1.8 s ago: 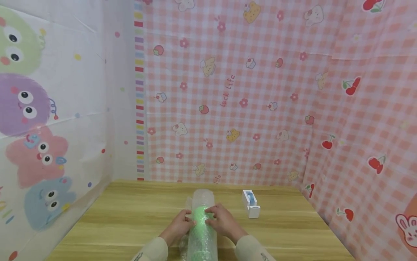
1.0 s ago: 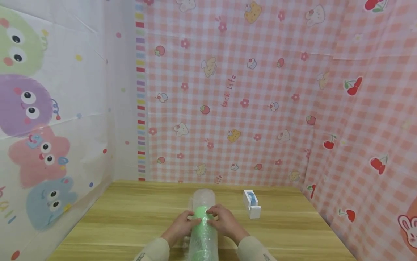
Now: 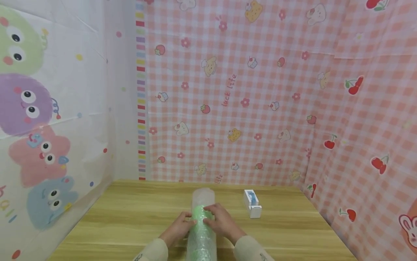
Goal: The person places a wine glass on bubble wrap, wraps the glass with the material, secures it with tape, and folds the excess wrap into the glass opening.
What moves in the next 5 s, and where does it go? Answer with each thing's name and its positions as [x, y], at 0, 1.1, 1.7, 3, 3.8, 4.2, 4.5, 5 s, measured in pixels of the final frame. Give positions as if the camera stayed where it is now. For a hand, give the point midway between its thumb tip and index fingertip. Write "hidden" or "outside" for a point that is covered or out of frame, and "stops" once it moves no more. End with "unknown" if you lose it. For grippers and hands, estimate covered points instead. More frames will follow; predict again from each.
green wine glass: [202, 231] [204, 230] [204, 229] [209, 229] [212, 230] [213, 230] stops
bubble wrap sheet: [203, 225] [204, 225] [204, 224] [209, 225] [211, 224] [213, 224] stops
right hand: [202, 211] [206, 212] [208, 213] [215, 214] [218, 216] [218, 216] [218, 220] [219, 221]

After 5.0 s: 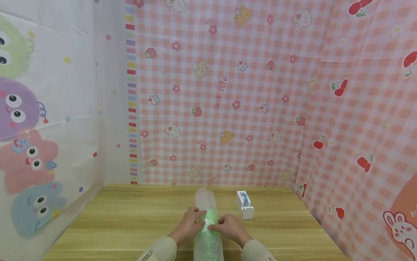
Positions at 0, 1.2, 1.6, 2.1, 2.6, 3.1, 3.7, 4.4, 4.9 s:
right hand: [211, 223] [211, 224] [210, 224] [235, 204] [249, 200] [245, 205] [243, 204] [244, 199] [247, 191]

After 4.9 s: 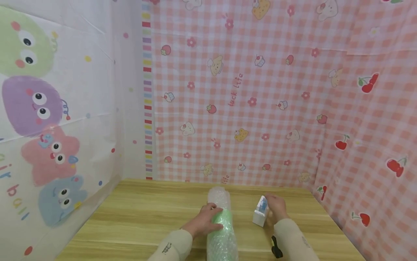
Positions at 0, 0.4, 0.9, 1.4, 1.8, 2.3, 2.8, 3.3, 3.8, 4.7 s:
right hand: [262, 192] [260, 191] [257, 219] unknown

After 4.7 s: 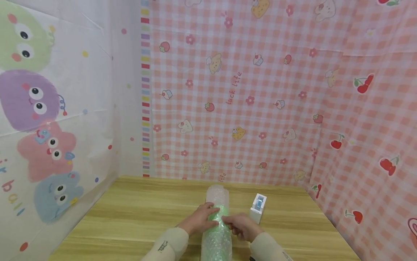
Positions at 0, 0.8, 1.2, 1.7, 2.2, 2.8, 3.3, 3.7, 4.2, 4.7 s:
green wine glass: [218, 229] [213, 230] [214, 230] [213, 226] [213, 216] [213, 211] [214, 204] stops
bubble wrap sheet: [217, 224] [213, 225] [214, 224] [213, 221] [213, 212] [213, 206] [214, 201] [214, 195] stops
left hand: [217, 212] [213, 206] [209, 205] [206, 203] [208, 192] [208, 189] [208, 184] [208, 180] [210, 180] [211, 178]
right hand: [223, 217] [218, 220] [219, 219] [219, 215] [217, 202] [217, 196] [217, 190] [216, 188] [216, 183] [216, 181]

